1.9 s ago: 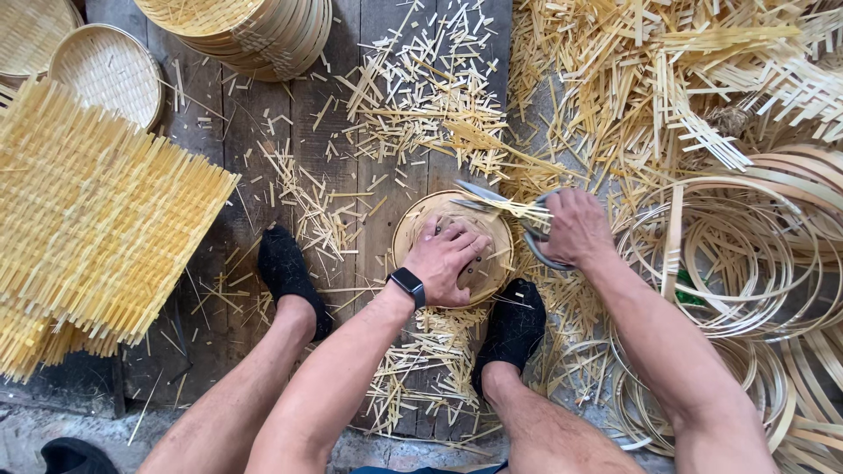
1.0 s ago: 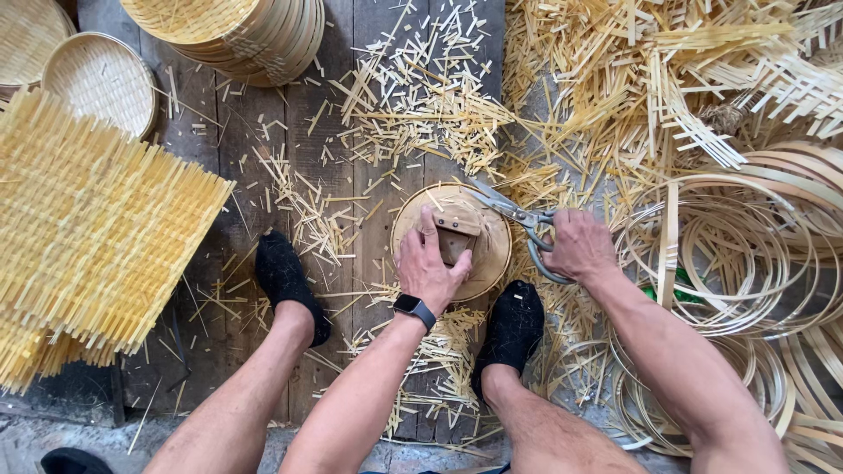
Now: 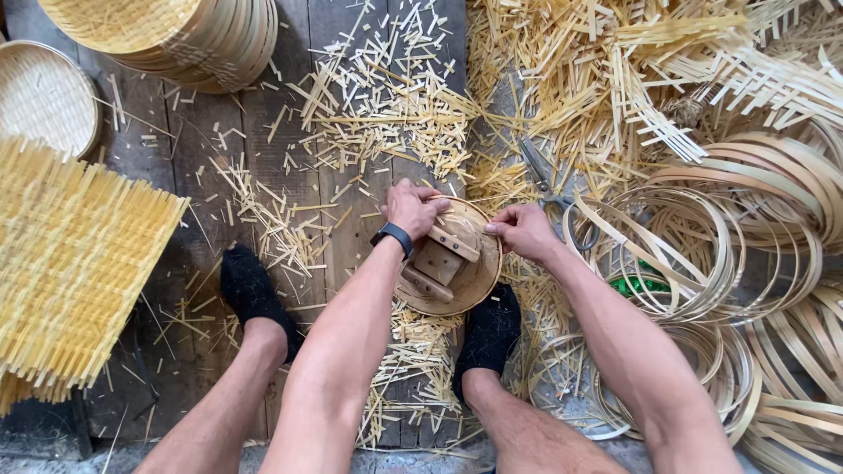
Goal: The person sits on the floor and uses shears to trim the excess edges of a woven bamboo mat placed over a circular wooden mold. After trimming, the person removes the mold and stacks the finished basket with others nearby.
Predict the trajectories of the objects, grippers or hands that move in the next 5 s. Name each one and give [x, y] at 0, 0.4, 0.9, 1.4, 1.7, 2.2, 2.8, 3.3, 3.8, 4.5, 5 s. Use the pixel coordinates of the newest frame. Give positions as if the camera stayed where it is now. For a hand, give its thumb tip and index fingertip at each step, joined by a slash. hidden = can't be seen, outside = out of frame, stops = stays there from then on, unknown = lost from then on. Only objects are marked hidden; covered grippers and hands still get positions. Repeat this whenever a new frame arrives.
round wooden mold: [444, 255] [443, 262] [442, 267] [420, 245] [418, 266] [399, 291] [478, 314] [479, 309] [487, 273] [373, 284] [359, 285]
round woven bamboo basket: [444, 255] [443, 261] [443, 266] [424, 241] [403, 250] [388, 265] [385, 253] [363, 154] outside outside outside
square woven bamboo mat: [69, 261] [69, 261] [69, 261] [69, 261] [69, 261] [69, 261] [69, 261] [69, 261] [69, 261] [69, 261] [9, 242]
left hand: [450, 204]/[440, 195] [391, 237]/[381, 235] [385, 254]/[391, 259] [398, 276]/[406, 279] [391, 312]/[375, 276] [358, 248]/[377, 248] [341, 301]/[329, 286] [308, 217]/[318, 214] [120, 57]/[143, 41] [275, 260]/[244, 217] [101, 282]/[48, 262]
right hand: [487, 226]/[492, 231] [497, 271]/[506, 265] [499, 277]/[493, 277] [461, 275]/[464, 272] [418, 305]/[474, 229] [412, 333]/[429, 262] [503, 330]/[543, 259] [516, 324]/[557, 259] [528, 306]/[568, 242] [456, 270]/[445, 263] [487, 262]/[473, 260]

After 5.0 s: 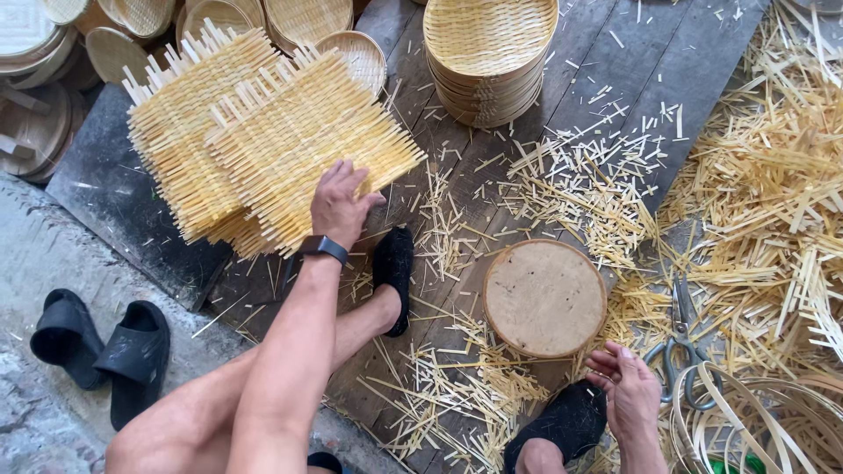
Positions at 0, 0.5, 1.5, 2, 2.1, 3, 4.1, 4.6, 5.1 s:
square woven bamboo mat: [316, 147] [435, 125] [553, 298] [569, 296] stops
thin bamboo hoop: hidden hidden hidden hidden outside [632, 345] [581, 301] [559, 302] [564, 304]
left hand: [381, 197]/[367, 169] [433, 249]/[443, 214] [507, 288]/[498, 272] [499, 267]/[471, 235] [497, 262]/[469, 231] [559, 252]/[564, 275] [518, 252]/[522, 255] [505, 278]/[501, 265] [507, 283]/[501, 275]
right hand: [625, 353]/[607, 347] [660, 351]/[625, 338] [715, 400]/[768, 393] outside outside [780, 305]/[749, 338] [653, 330]/[657, 318] [621, 331]/[630, 322] [627, 326]/[636, 318]

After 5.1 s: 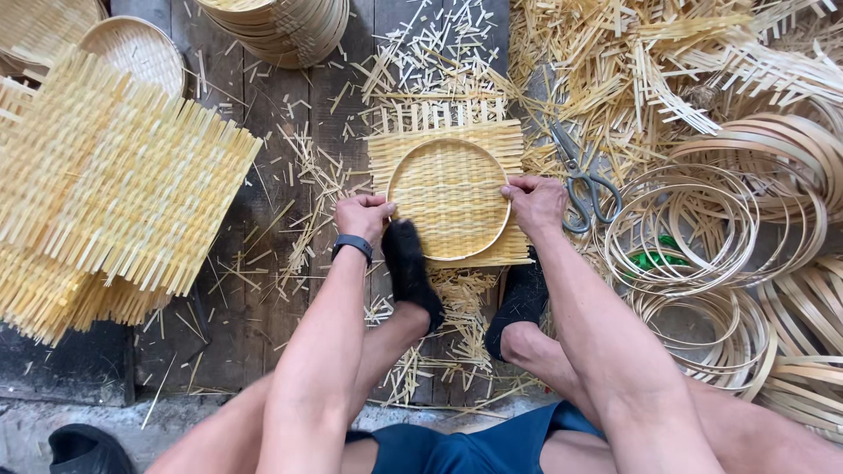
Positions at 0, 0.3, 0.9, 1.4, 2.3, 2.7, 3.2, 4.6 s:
large metal shears: [577, 174] [577, 174] [577, 174] [577, 174] [577, 174] [577, 174] [577, 174] [552, 185]
square woven bamboo mat: [448, 188] [448, 188] [450, 193] [458, 190] [457, 181] [451, 201] [454, 207] [433, 208]
thin bamboo hoop: [448, 199] [447, 203] [450, 201] [454, 198] [455, 193] [452, 198] [457, 201] [423, 205]
left hand: [391, 206]/[382, 202] [394, 209]/[385, 204] [428, 162]/[421, 146] [445, 145]/[444, 140] [443, 142]/[443, 140] [440, 141]/[429, 161] [414, 143]/[396, 131] [388, 240]/[390, 217]
right hand: [505, 191]/[509, 180] [503, 193]/[509, 182] [439, 257]/[442, 184] [430, 266]/[424, 210] [440, 221]/[440, 196] [466, 146]/[464, 150] [416, 138]/[424, 150] [547, 224]/[575, 203]

